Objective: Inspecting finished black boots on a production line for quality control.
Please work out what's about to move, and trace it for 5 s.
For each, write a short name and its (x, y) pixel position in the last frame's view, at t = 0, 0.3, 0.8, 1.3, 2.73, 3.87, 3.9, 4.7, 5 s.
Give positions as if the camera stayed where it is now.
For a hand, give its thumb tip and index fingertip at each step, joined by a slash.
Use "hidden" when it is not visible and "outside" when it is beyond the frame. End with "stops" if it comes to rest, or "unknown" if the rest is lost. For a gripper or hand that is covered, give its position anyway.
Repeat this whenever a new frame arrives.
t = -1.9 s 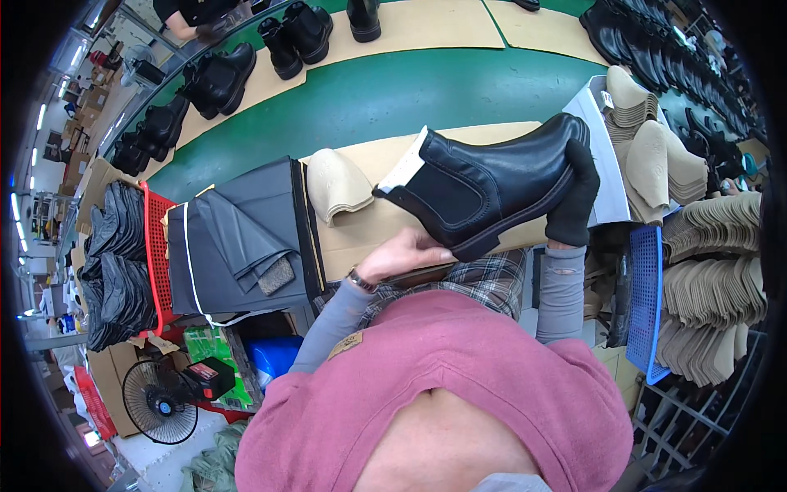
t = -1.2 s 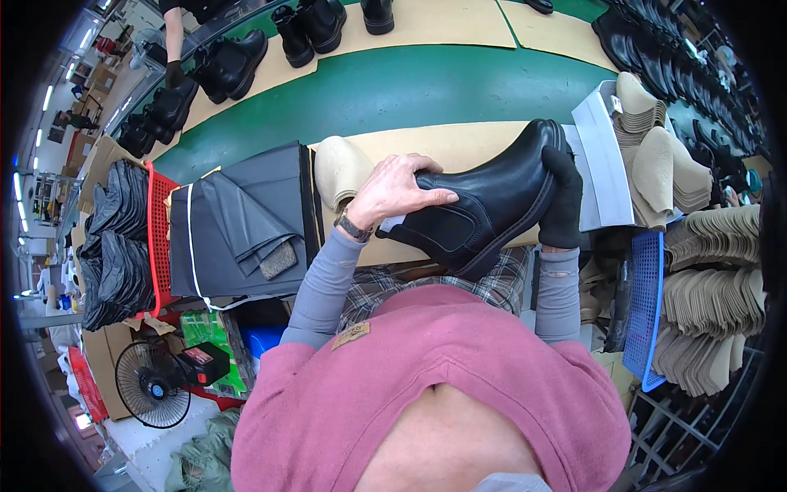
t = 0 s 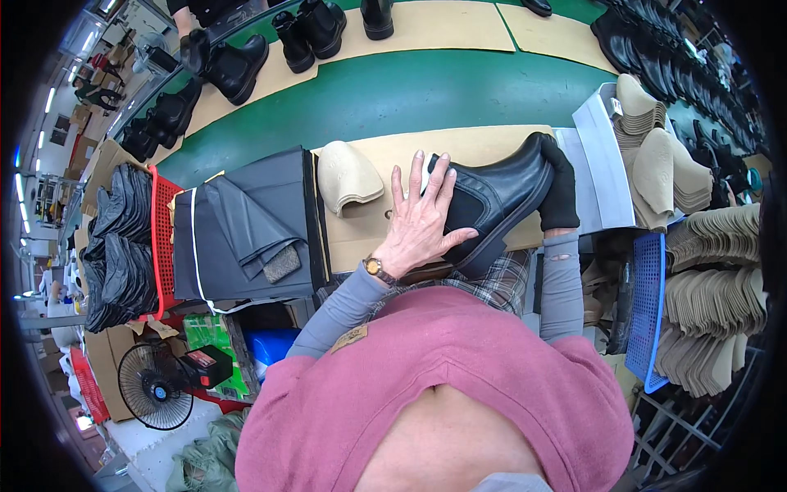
black Chelsea boot: (491, 203) (490, 198) (501, 188) (510, 167) (471, 175) (461, 165) (462, 165) (459, 171) (480, 156)
left hand: (474, 234)/(450, 174) (492, 256)/(469, 189) (468, 197)/(417, 130) (470, 148)/(441, 111) (461, 178)/(464, 178) (502, 259)/(508, 198) (500, 258)/(504, 195) (463, 234)/(437, 185) (464, 237)/(444, 190)
right hand: (548, 142)/(534, 137) (548, 142)/(531, 135) (583, 146)/(567, 130) (570, 136)/(601, 121) (540, 155)/(510, 128) (474, 228)/(497, 188) (474, 225)/(499, 185) (470, 203)/(498, 159) (513, 157)/(515, 144)

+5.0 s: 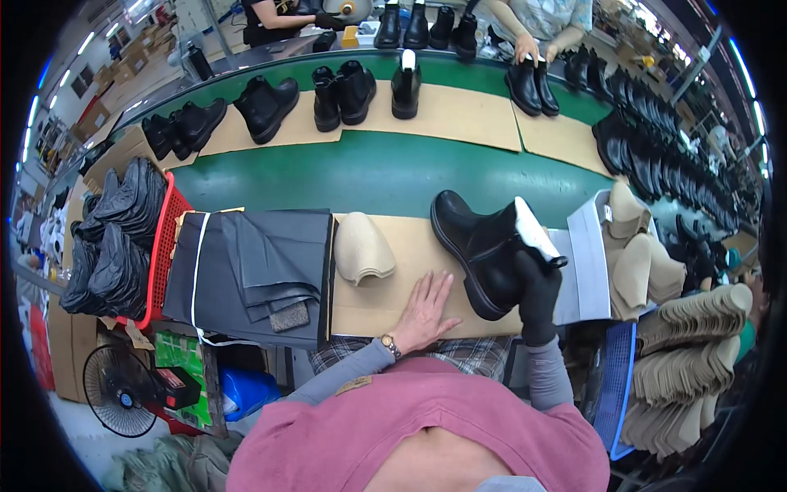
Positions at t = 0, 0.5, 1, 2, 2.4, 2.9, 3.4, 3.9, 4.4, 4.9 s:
black Chelsea boot: (488, 252) (486, 186) (452, 115) (428, 92) stops
black tissue paper sheet: (264, 267) (264, 267) (264, 267) (264, 267) (264, 267) (264, 267) (264, 267) (264, 267) (250, 275) (255, 266)
left hand: (458, 319)/(448, 275) (460, 325)/(452, 284) (461, 326)/(454, 288) (460, 327)/(453, 292) (456, 325)/(449, 289) (455, 321)/(449, 287) (458, 336)/(460, 305) (326, 345)/(297, 314) (275, 316)/(260, 308) (253, 311)/(234, 297)
right hand: (517, 257)/(520, 245) (523, 154)/(510, 154) (474, 88)/(473, 85) (419, 125)/(440, 116) (441, 195)/(452, 175) (479, 221)/(487, 216) (481, 215)/(487, 218) (491, 202)/(496, 203) (292, 332)/(277, 318) (289, 329)/(281, 306)

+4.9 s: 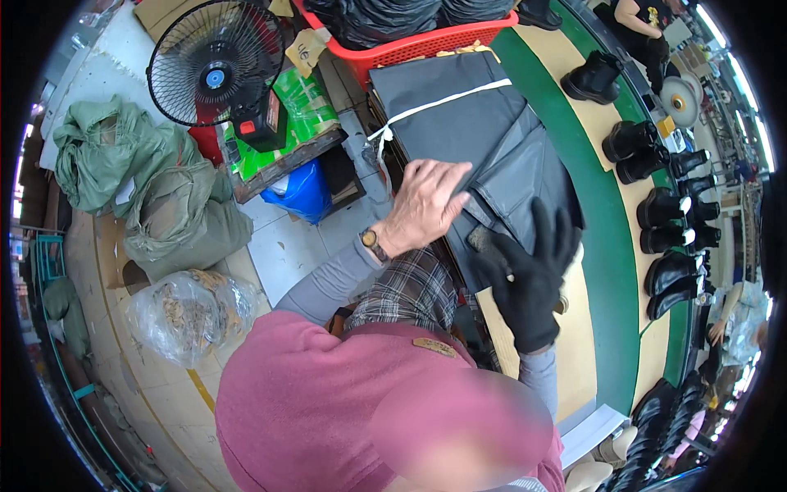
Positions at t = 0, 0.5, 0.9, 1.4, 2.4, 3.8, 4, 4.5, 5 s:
stack of beige toe inserts: (567, 285) (567, 285) (567, 285) (555, 264) (573, 296) (566, 300) stops
single beige toe insert: hidden hidden hidden hidden (577, 282) (509, 166) stops
black tissue paper sheet: (516, 178) (526, 173) (507, 187) (498, 175) (498, 175) (523, 207) (517, 207) stops
small grey block: (481, 240) (481, 240) (481, 240) (481, 240) (481, 240) (516, 229) (516, 248) (520, 267) (529, 251)
left hand: (466, 197)/(469, 166) (507, 209)/(518, 198) (543, 219)/(563, 185) (564, 251)/(579, 214) (553, 303)/(559, 302) (483, 226)/(496, 195) (479, 236)/(497, 200) (479, 228)/(489, 208) (486, 213)/(495, 202)
right hand: (485, 257)/(504, 237) (506, 265)/(546, 233) (545, 301)/(576, 286) (544, 300)/(567, 283) (553, 334)/(580, 317) (516, 254)/(519, 228) (517, 272)/(517, 247) (520, 291)/(521, 267) (523, 278)/(531, 251)

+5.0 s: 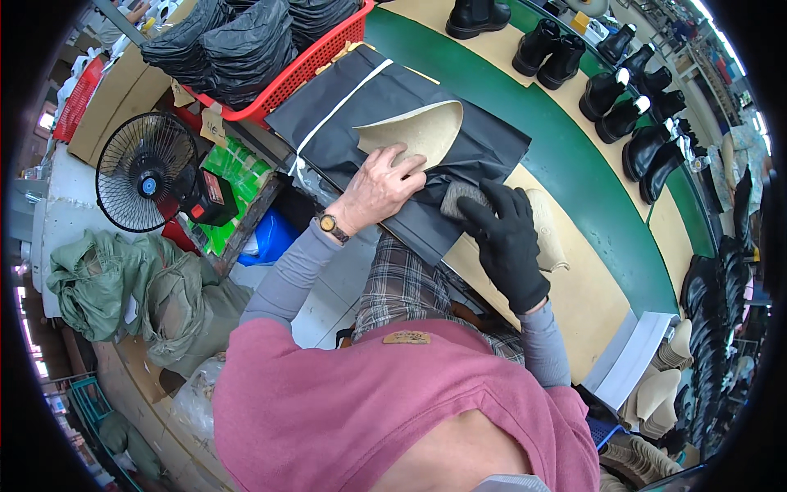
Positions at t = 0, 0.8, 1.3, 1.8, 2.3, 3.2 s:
single beige toe insert: (414, 133) (431, 102) (411, 89) hidden hidden hidden
black tissue paper sheet: (443, 172) (429, 130) (447, 123) (565, 119) (558, 241) (552, 210)
small grey block: (461, 200) (434, 210) (434, 210) hidden hidden hidden
left hand: (416, 187)/(418, 174) (403, 116)/(408, 100) (409, 122)/(413, 117) (529, 164)/(526, 151) (556, 262)/(586, 201) (588, 312)/(555, 131)
right hand: (478, 229)/(468, 200) (420, 158)/(418, 146) (420, 173)/(439, 140) (501, 194)/(576, 158) (555, 260)/(561, 220) (520, 275)/(559, 239)

